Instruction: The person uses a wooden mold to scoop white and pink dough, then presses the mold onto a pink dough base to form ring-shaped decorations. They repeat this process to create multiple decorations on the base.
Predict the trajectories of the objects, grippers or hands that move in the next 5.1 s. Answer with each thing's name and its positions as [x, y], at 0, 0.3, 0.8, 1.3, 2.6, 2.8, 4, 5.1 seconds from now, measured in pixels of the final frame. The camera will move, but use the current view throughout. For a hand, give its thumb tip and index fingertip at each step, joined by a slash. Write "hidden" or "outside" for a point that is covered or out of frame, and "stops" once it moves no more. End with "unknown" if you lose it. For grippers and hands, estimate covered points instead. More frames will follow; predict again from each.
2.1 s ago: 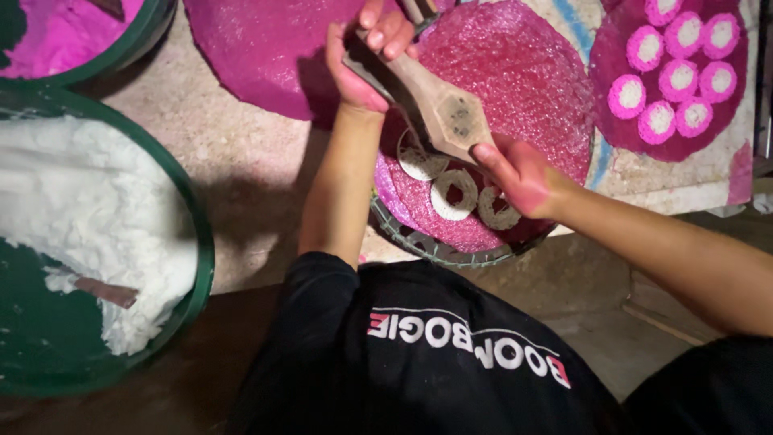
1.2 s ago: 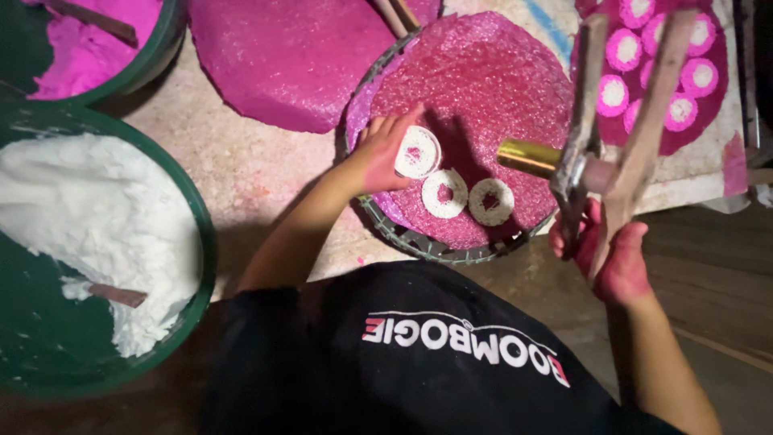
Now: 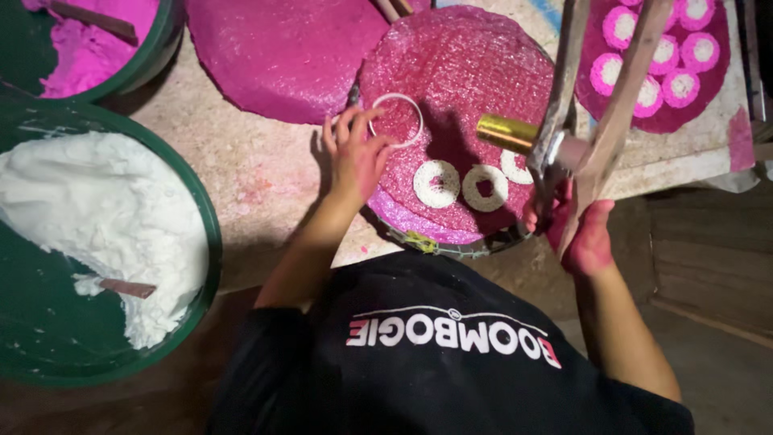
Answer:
wooden press half with brass barrel: [547, 145] [535, 149] [420, 155] [396, 146] [536, 90] [588, 129] outside outside
wooden press plunger: [600, 155] [583, 158] [448, 125] [409, 122] [575, 80] [621, 133] outside outside
thin white guide ring: [395, 121] [399, 142] [395, 143] [390, 145] [394, 149] [395, 144] [370, 97] [370, 97]
round woven tray with dark pink mat: [461, 128] [441, 126] stops
wooden-handled knife with white-smeared blade: [116, 286] [116, 286] [116, 286] [116, 286] [116, 286] [116, 286] [116, 286] [73, 304]
left hand: [396, 151]/[393, 148] [394, 177]/[400, 169] [310, 56]/[347, 68] [289, 80]/[312, 92] [394, 184]/[390, 106] [403, 180]/[396, 98] outside/[330, 408] outside
right hand: [617, 205]/[552, 192] [600, 209]/[533, 189] [476, 140]/[484, 181] [432, 137]/[452, 160] [601, 125]/[555, 152] [638, 176]/[567, 180] outside/[409, 427] [49, 356]/[57, 343]

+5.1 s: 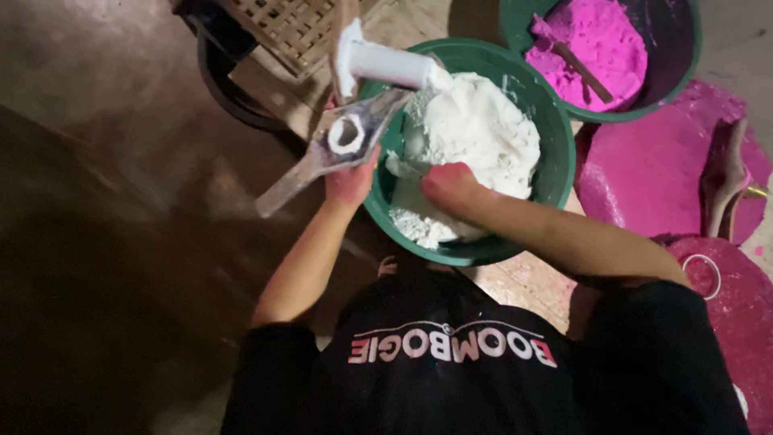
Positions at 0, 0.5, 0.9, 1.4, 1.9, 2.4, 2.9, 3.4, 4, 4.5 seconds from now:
wooden press half with brass barrel: [345, 135] [343, 138] [350, 112] [429, 156] [426, 172] [417, 155] [388, 112] [421, 109] [444, 132] [630, 302]
wooden press plunger: [362, 58] [357, 65] [370, 42] [500, 105] [508, 118] [499, 88] [426, 32] outside [535, 34] outside
wooden-handled knife with white-smeared blade: [413, 170] [413, 121] [432, 185] [465, 156] [486, 178] [481, 152] [494, 143] [475, 128] [445, 184] [445, 184]
left hand: [376, 139]/[352, 109] [375, 136]/[350, 107] [378, 117]/[339, 78] [454, 164]/[459, 120] [450, 174]/[455, 112] [440, 147]/[436, 82] [419, 105]/[388, 49] [445, 95]/[384, 15] [449, 174]/[457, 184] [620, 323]/[671, 309]
right hand: [433, 194]/[438, 192] [429, 143]/[429, 142] [434, 196]/[445, 197] [507, 178]/[486, 162] [541, 205]/[518, 178] [558, 199]/[538, 162] [548, 178]/[539, 149] [493, 149]/[493, 121] [523, 173]/[547, 120] outside

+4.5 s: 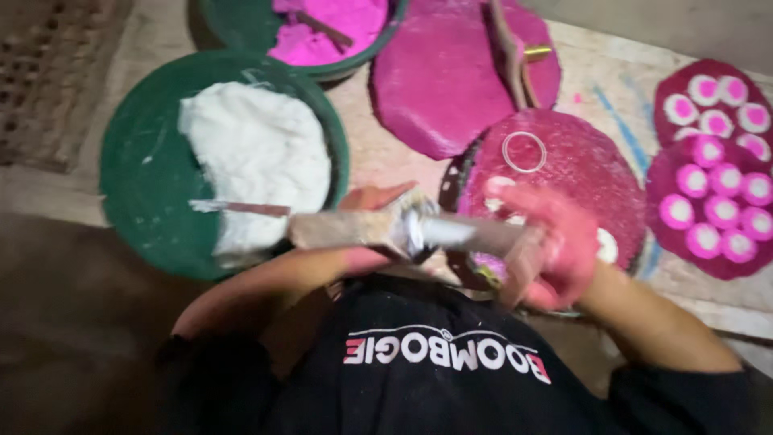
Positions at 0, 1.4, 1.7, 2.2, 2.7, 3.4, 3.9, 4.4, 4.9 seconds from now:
wooden press half with brass barrel: [399, 230] [667, 208] [657, 199] [673, 205] [547, 209] [555, 165] [528, 164] [541, 147] [543, 176]
wooden press plunger: [513, 248] [719, 251] [703, 248] [719, 259] [601, 201] [603, 159] [555, 153] [572, 147] [578, 173]
thin white guide ring: [524, 152] [524, 152] [524, 152] [525, 186] [520, 190] stops
round woven tray with dark pink mat: [550, 203] [573, 193] [576, 186] [573, 167] stops
left hand: [400, 251]/[432, 214] [470, 220]/[466, 198] [498, 224]/[488, 166] [509, 213]/[531, 157] [538, 103]/[580, 107] [518, 97]/[537, 84] [479, 88]/[498, 86] [503, 77]/[520, 79] [507, 103]/[528, 103]
right hand: [508, 267]/[521, 227] [621, 290]/[638, 245] [616, 283]/[629, 238] [617, 287]/[646, 244] [627, 244]/[557, 264] [631, 183]/[596, 222] [585, 169]/[561, 213] [592, 169]/[587, 203] [604, 200]/[588, 231]

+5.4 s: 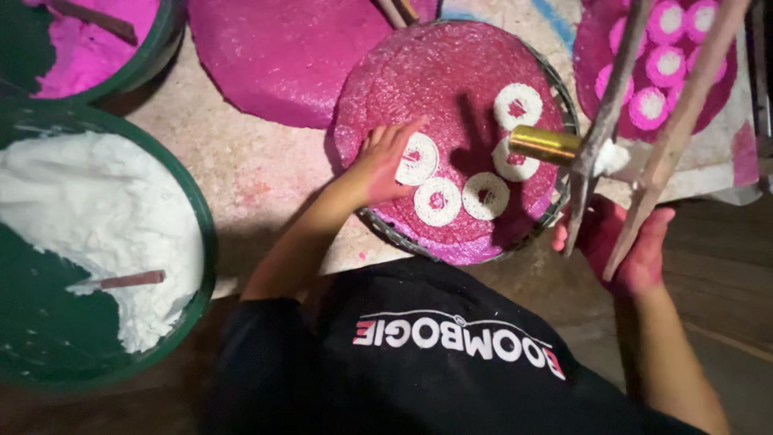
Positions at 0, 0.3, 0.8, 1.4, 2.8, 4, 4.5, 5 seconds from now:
wooden press half with brass barrel: [586, 155] [619, 171] [582, 166] [449, 140] [607, 131] [419, 135] [382, 117] [380, 90]
wooden press plunger: [658, 167] [685, 197] [637, 180] [475, 121] [657, 128] [449, 112] [396, 89] [395, 66]
thin white guide ring: [412, 158] [454, 133] [459, 139] [453, 149] [460, 141] [386, 112] stops
left hand: [414, 192]/[423, 116] [442, 168]/[470, 85] [489, 122]/[484, 76] [361, 41]/[387, 58] [449, 171]/[464, 97] [305, 28]/[368, 17] [258, 46]/[294, 59] [261, 13]/[297, 31]
right hand: [681, 218]/[567, 204] [698, 246]/[591, 222] [664, 225]/[575, 206] [510, 137]/[510, 181] [681, 171]/[604, 185] [486, 119]/[471, 170] [424, 92]/[446, 124] [429, 72]/[446, 99]

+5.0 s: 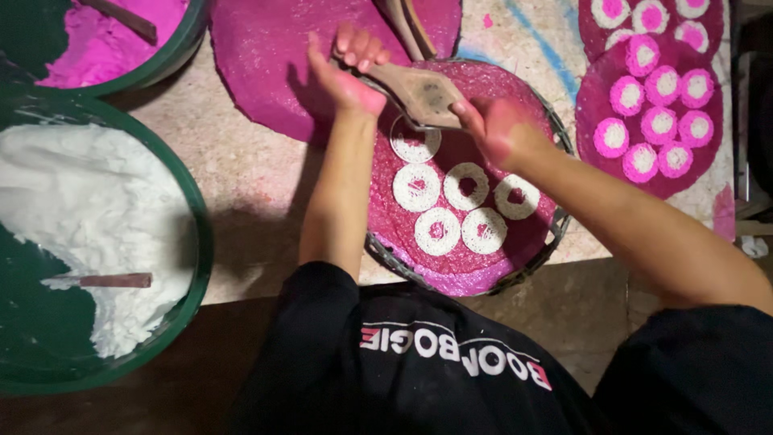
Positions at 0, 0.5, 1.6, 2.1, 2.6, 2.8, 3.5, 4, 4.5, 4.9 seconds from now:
wooden press half with brass barrel: [411, 115] [450, 116] [624, 187] [621, 187] [608, 183] [608, 181] [597, 195] [362, 366] outside outside
wooden press plunger: [428, 95] [472, 98] [651, 189] [649, 192] [633, 188] [633, 185] [622, 194] [415, 404] outside outside
thin white guide ring: [415, 137] [415, 137] [415, 134] [413, 130] [408, 128] [407, 126] [452, 121] [444, 129] stops
left hand: [313, 33]/[343, 53] [361, 42]/[391, 54] [429, 126]/[435, 121] [414, 132]/[431, 128] [418, 149]/[425, 127] [428, 153]/[403, 94] [492, 174]/[504, 103] [416, 388]/[424, 384] outside/[145, 431] outside
right hand: [459, 105]/[471, 131] [510, 101]/[521, 137] [645, 232]/[593, 228] [642, 235]/[592, 229] [629, 228]/[578, 229] [628, 227]/[577, 227] [603, 238]/[571, 243] [457, 406]/[445, 316] outside outside

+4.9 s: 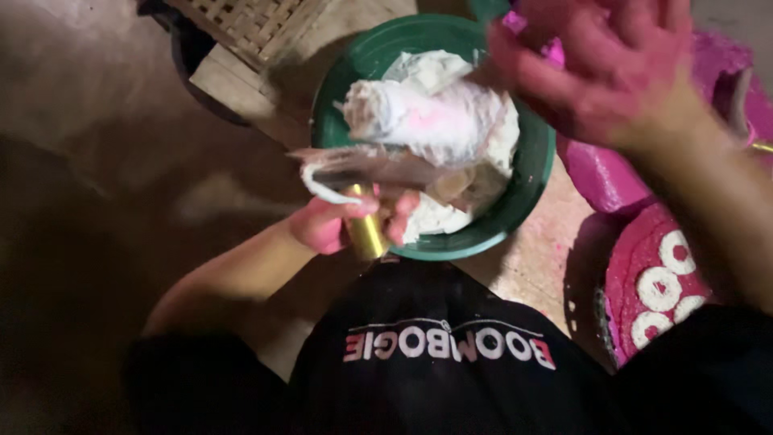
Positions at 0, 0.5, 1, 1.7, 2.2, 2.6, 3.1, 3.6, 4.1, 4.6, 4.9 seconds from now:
wooden press half with brass barrel: [356, 181] [313, 117] [353, 83] [393, 105] [383, 141] [333, 99] [358, 94] [371, 117] [296, 103] [330, 117] [328, 105]
wooden press plunger: [465, 109] [333, 32] [377, 4] [447, 31] [440, 96] [353, 22] outside [408, 54] [295, 17] [333, 44] [338, 34]
wooden-handled knife with white-smeared blade: [395, 170] [386, 170] [389, 169] [491, 161] [421, 148] [429, 110] [418, 119] [413, 128] [390, 100] [390, 188] [435, 207]
left hand: [364, 204]/[406, 195] [348, 113]/[307, 64] [366, 77]/[351, 28] [395, 68]/[404, 12] [411, 154]/[411, 98] [360, 101]/[323, 44] [367, 78]/[328, 27] [375, 111]/[360, 42] [298, 92]/[288, 65] [298, 98]/[311, 66] [314, 89]/[321, 53]
right hand: [533, 90]/[517, 51] [411, 187]/[413, 182] [398, 184]/[405, 162] [524, 177]/[507, 163] [456, 165]/[448, 152] [462, 144]/[456, 118] [430, 139]/[426, 115] [442, 145]/[421, 117] [401, 108]/[402, 108] [406, 182]/[412, 182] [445, 209]/[426, 205]

